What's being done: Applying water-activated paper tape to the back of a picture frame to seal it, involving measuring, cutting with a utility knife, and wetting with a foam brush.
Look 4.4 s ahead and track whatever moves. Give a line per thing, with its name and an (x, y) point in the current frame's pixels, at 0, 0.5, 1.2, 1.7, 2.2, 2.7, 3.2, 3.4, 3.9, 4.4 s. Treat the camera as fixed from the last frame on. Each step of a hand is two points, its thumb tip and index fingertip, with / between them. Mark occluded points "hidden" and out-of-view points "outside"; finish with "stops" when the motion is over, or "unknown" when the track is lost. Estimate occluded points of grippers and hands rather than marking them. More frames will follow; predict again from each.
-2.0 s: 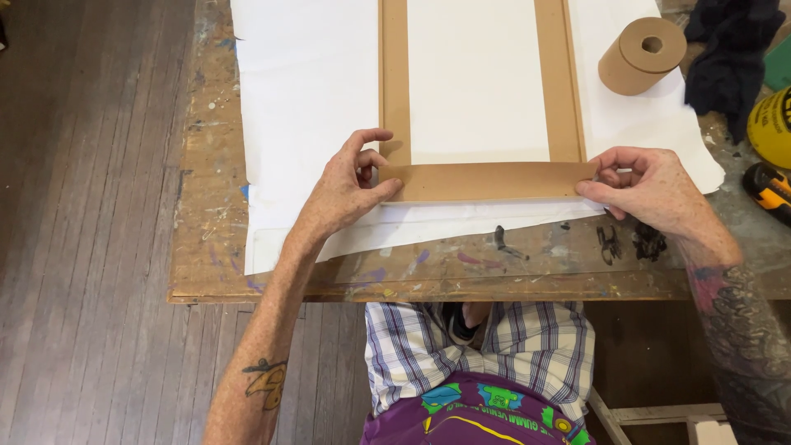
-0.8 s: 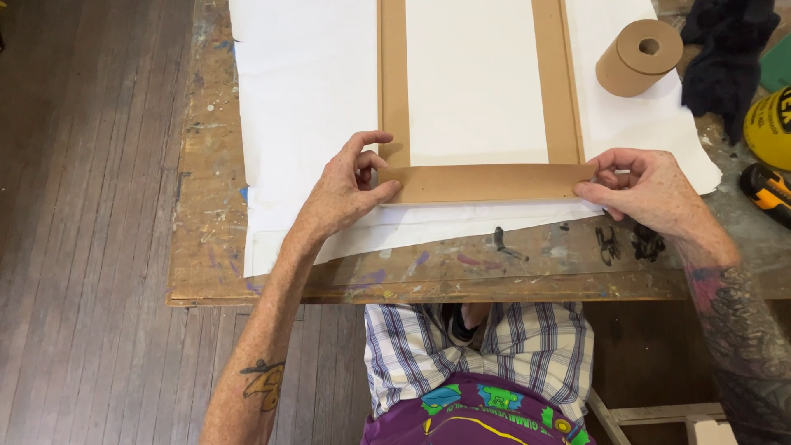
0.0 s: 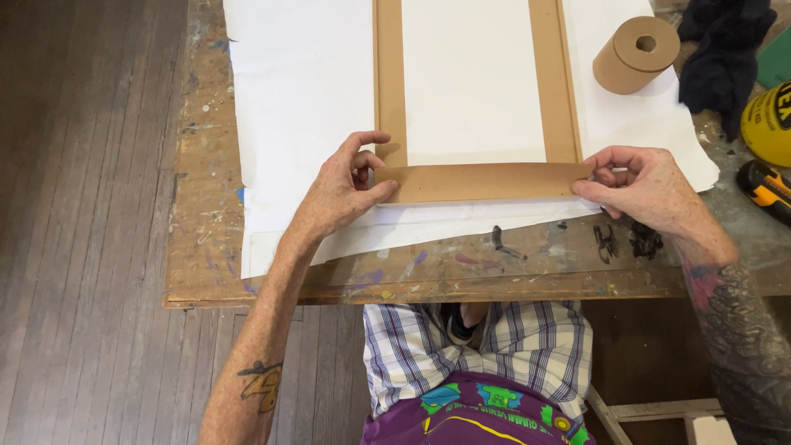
left hand: (392, 185)/(390, 143) (392, 188)/(392, 145) (390, 197)/(388, 150) (375, 208)/(377, 201) (379, 212)/(381, 209) (379, 211)/(383, 205) (374, 207)/(378, 202) (381, 209)/(382, 207) (380, 209)/(379, 203) (432, 209)/(439, 210)
right hand: (574, 186)/(585, 181) (575, 186)/(586, 185) (575, 188)/(583, 182) (600, 193)/(622, 166) (588, 205)/(591, 210) (590, 198)/(597, 209) (605, 201)/(621, 212) (584, 201)/(592, 214) (577, 210)/(588, 202) (499, 215)/(500, 216)

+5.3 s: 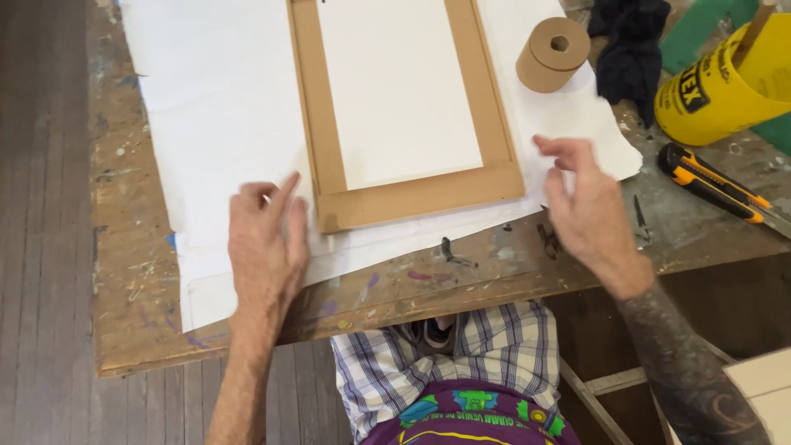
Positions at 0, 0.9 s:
left hand: (297, 204)/(298, 178) (306, 147)/(290, 120)
right hand: (549, 174)/(542, 151) (522, 100)/(514, 91)

